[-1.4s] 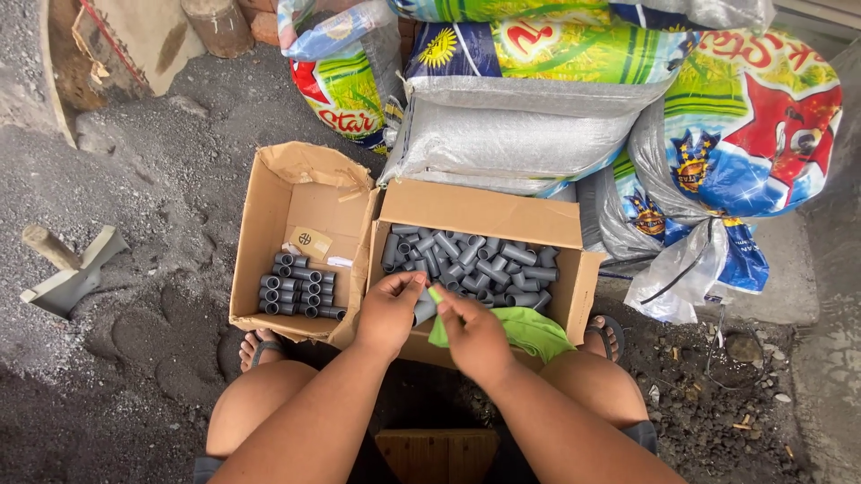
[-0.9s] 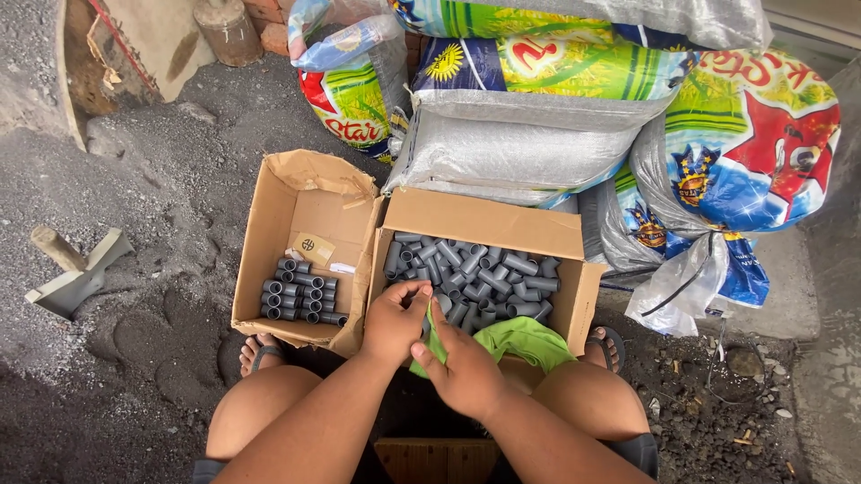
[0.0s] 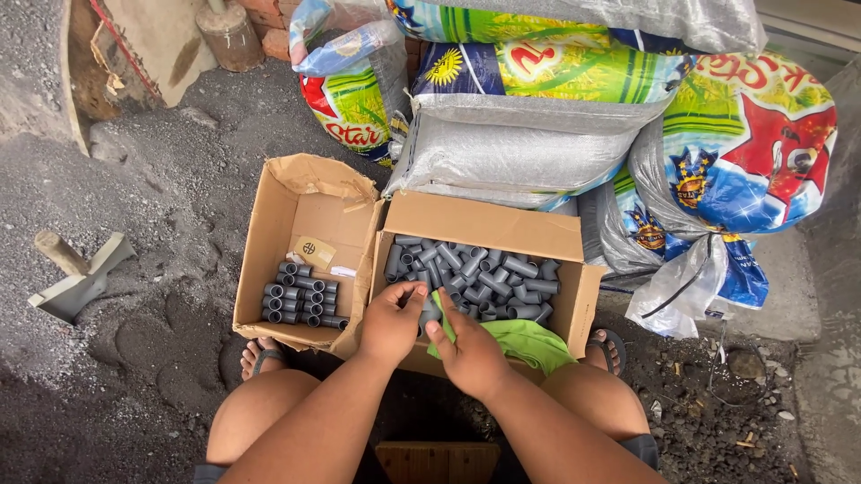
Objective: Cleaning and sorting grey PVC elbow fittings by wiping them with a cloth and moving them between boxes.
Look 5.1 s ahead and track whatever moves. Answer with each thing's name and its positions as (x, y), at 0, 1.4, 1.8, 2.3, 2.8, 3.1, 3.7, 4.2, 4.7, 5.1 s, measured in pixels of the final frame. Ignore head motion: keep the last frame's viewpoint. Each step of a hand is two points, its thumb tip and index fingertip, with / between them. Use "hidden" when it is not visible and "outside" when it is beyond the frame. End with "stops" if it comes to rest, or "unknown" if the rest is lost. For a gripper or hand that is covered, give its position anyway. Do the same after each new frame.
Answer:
small green-handled knife: (443, 315) (439, 333) (435, 330) (442, 332) (440, 326) (433, 328) (427, 334) (440, 319) stops
left hand: (421, 290)/(426, 285) (427, 292)/(433, 298) (425, 291)/(432, 302) (438, 304)/(442, 302) (427, 292)/(422, 319) (418, 286)/(423, 307) (408, 280)/(421, 290) (406, 280)/(418, 288) (409, 281)/(420, 289) (418, 288)/(425, 294)
right hand: (431, 325)/(442, 290) (422, 338)/(436, 299) (419, 341)/(434, 300) (425, 336)/(442, 301) (429, 334)/(435, 302) (422, 337)/(428, 302) (419, 347)/(422, 309) (428, 328)/(437, 294) (424, 331)/(437, 292) (419, 341)/(435, 297)

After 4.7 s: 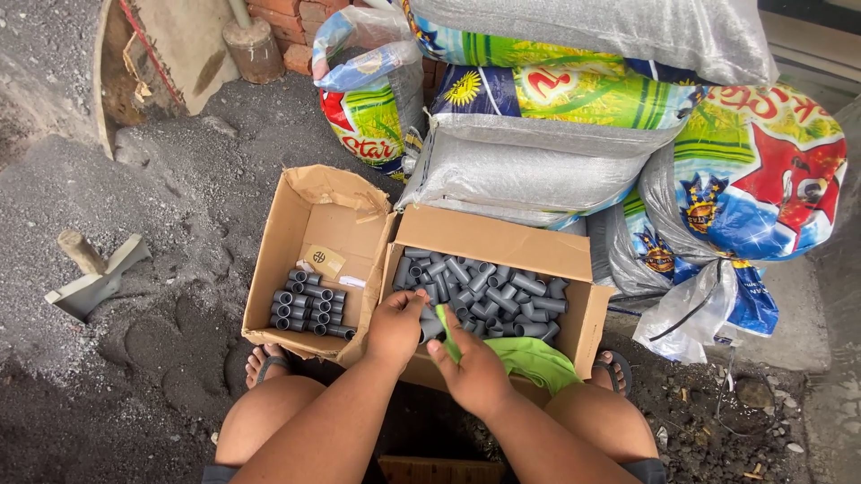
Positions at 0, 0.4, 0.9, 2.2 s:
right hand: (432, 342)/(446, 305) (427, 353)/(444, 309) (425, 357)/(433, 318) (445, 330)/(445, 309)

